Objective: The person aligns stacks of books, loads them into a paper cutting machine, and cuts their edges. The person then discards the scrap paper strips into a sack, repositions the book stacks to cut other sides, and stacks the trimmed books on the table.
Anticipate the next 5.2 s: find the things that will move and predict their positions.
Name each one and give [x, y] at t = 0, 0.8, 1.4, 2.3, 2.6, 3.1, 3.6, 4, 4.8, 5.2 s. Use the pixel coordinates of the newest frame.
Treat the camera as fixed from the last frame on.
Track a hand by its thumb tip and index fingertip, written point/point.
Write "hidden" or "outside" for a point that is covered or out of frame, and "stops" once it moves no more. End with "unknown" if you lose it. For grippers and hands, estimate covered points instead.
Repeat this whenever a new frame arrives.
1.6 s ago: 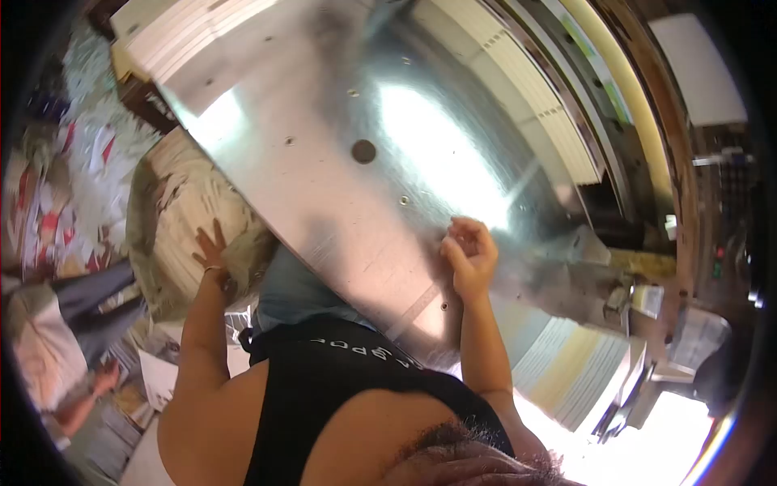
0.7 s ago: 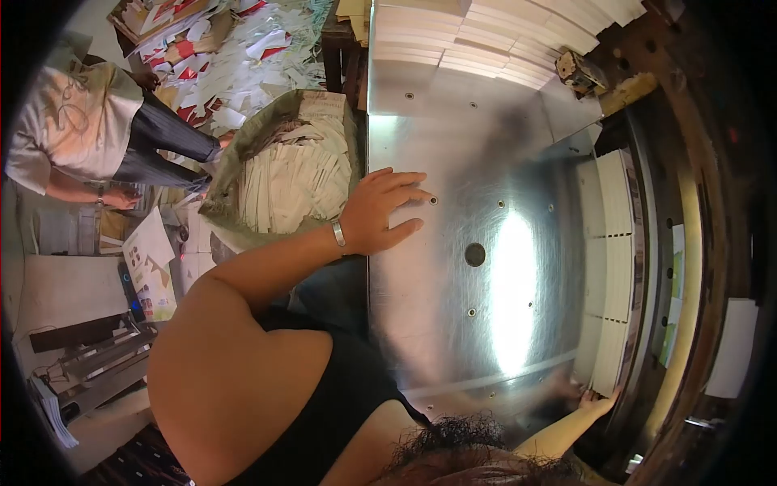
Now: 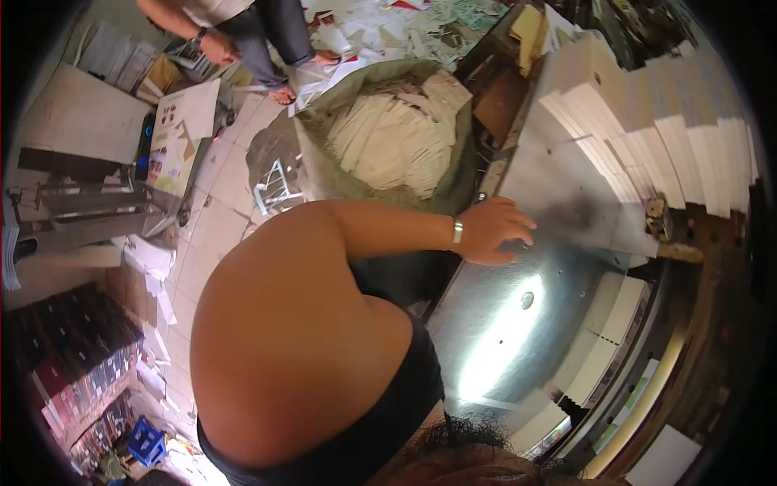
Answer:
stack of white paperback books: [541, 433] [508, 345] [501, 381] [518, 408] [494, 385] [457, 338] [456, 367] [470, 386] [460, 374] [459, 378]
left hand: [510, 256]/[526, 244] [502, 321]/[500, 314] [404, 406]/[454, 377] [402, 392]/[449, 386] [407, 377]/[437, 377] [451, 251]/[447, 251] [420, 332]/[481, 301] [442, 338]/[504, 325] [444, 318]/[480, 314] [438, 319]/[476, 316]
right hand: [520, 453]/[516, 446] [532, 383]/[541, 364] [471, 391]/[508, 391] [534, 444]/[557, 441] [501, 420]/[509, 410] [487, 366]/[499, 336] [449, 426]/[475, 400] [428, 421]/[456, 421] [406, 415]/[452, 439] [404, 422]/[451, 449]

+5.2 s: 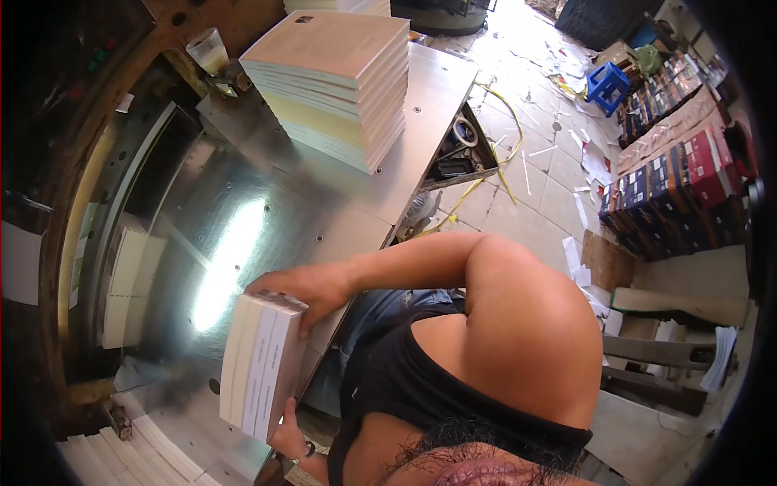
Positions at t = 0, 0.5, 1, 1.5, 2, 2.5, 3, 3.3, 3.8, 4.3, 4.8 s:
stack of white paperback books: [262, 363] [270, 357] [236, 412] outside outside outside stops
stack of white paperback books: [128, 261] [128, 261] [128, 261] [128, 261] [128, 261] [128, 261] [132, 257] [131, 257] [139, 232] [224, 238] [218, 288]
left hand: [293, 397]/[260, 392] [291, 409]/[258, 395] [235, 472]/[234, 452] [234, 438]/[227, 447] [234, 438]/[225, 451] [234, 435]/[221, 449] [201, 413]/[188, 429] [202, 411]/[187, 428] [200, 420]/[191, 435] [201, 414]/[192, 422] [264, 357]/[239, 350]
right hand: [309, 339]/[248, 295] [296, 341]/[262, 281] [241, 381]/[233, 375] outside outside [146, 444]/[146, 426] [123, 239]/[137, 226] [118, 235]/[134, 223] [141, 206]/[151, 198] [236, 194]/[238, 202] [196, 255]/[189, 253]

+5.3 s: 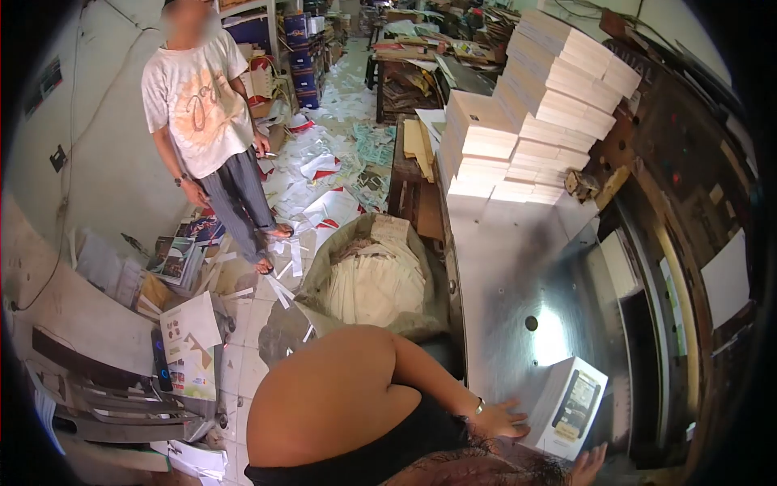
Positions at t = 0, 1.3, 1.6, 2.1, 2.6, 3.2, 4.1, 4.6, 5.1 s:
stack of white paperback books: [566, 407] [573, 398] [576, 425] [599, 416] [559, 408] [484, 380] [527, 422] [518, 420] [536, 414]
left hand: [492, 462]/[526, 428] [489, 450]/[520, 438] [485, 449]/[519, 438] [498, 398]/[523, 380] [476, 352]/[481, 341] [454, 364]/[459, 355] [492, 400]/[535, 371] [489, 397]/[522, 374] [536, 328]/[554, 348]
right hand: [575, 452]/[606, 443] [549, 426]/[574, 409] [561, 422]/[579, 409] [646, 431]/[656, 416] [579, 429]/[577, 420] [525, 386]/[546, 365] [500, 458]/[533, 455] [503, 459]/[548, 457] [533, 463]/[535, 443]

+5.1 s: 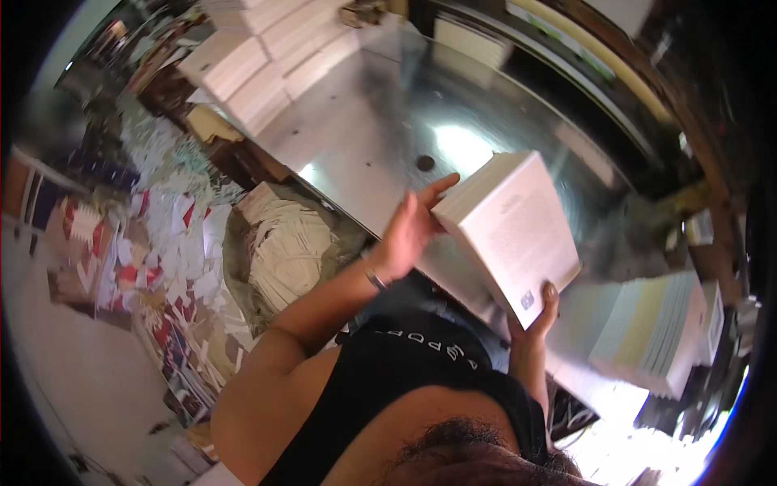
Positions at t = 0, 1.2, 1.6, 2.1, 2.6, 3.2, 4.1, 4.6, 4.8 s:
stack of white paperback books: [510, 236] [186, 30] [208, 43] stops
stack of white paperback books: [471, 43] [471, 43] [471, 43] [471, 43] [471, 43] [471, 43] [466, 42] [476, 49] [507, 82]
left hand: [407, 188]/[457, 178] [149, 45]/[167, 41] [177, 40]/[189, 58] [174, 47]/[194, 45] [373, 100]/[338, 72] [445, 118]/[426, 90] unknown
right hand: [549, 286]/[534, 262] [416, 240]/[464, 183] [419, 238]/[466, 182] [424, 234]/[463, 183] [414, 241]/[443, 192] [413, 235]/[432, 197] [495, 40]/[503, 58] [499, 54]/[516, 67] [533, 96]/[544, 105]

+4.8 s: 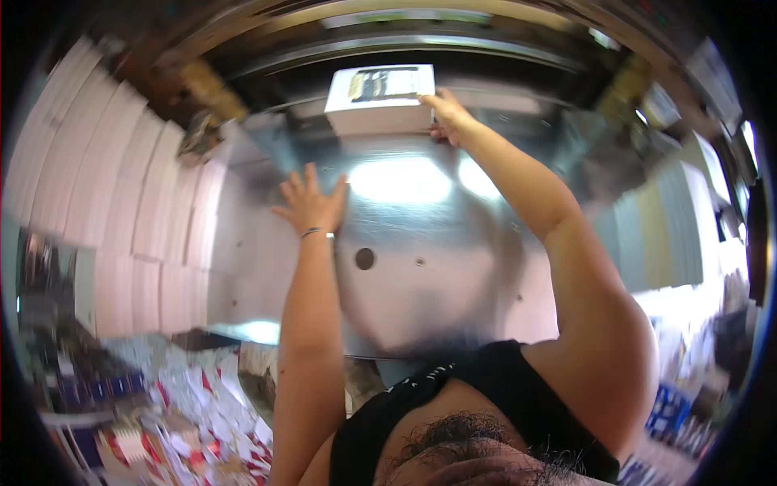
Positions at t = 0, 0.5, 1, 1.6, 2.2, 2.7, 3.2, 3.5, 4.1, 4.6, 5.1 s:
stack of white paperback books: [380, 98] [536, 230] [548, 255] [569, 242] [587, 234] [556, 239] [449, 338] [456, 346] [509, 300] [509, 302] [498, 305]
left hand: [343, 179]/[306, 167] [377, 197]/[347, 170] [524, 329]/[514, 277] [548, 343]/[555, 297] [544, 342]/[553, 301] [461, 363]/[456, 345] [373, 377]/[394, 354] [430, 398]/[407, 359] [472, 346]/[442, 287] [466, 352]/[447, 300] [450, 353]/[426, 303]
right hand: [416, 98]/[431, 93] [585, 211]/[579, 196] [607, 249]/[593, 230] [574, 282]/[584, 235] [635, 208]/[624, 190] [590, 222]/[585, 225] [461, 301]/[442, 275] [506, 311]/[500, 252] [543, 332]/[545, 294] [543, 327]/[566, 257] [533, 330]/[550, 270]

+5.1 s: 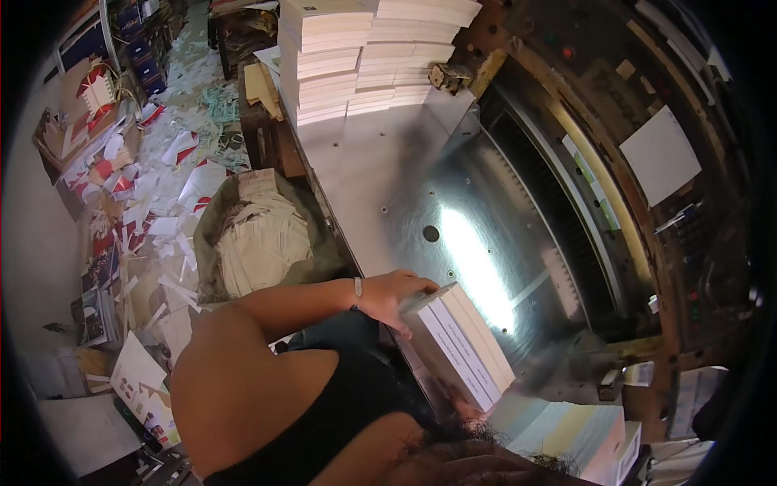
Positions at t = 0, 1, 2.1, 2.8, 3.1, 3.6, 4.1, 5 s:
stack of white paperback books: [455, 349] [383, 147] outside outside outside hidden hidden hidden
stack of untrimmed books with tan covers: [597, 443] [597, 443] [597, 443] [597, 443] [597, 443] [597, 443] [597, 443] [592, 459]
left hand: [408, 332]/[439, 289] [323, 156]/[345, 147] outside outside outside [404, 241]/[412, 217] [436, 308]/[451, 289] [437, 305]/[450, 287]
right hand: [448, 392]/[495, 373] [432, 283]/[457, 233] [410, 290]/[441, 267] [412, 289]/[443, 265] [424, 300]/[452, 277] [535, 439]/[565, 457] [540, 454]/outside [554, 456]/[587, 459]

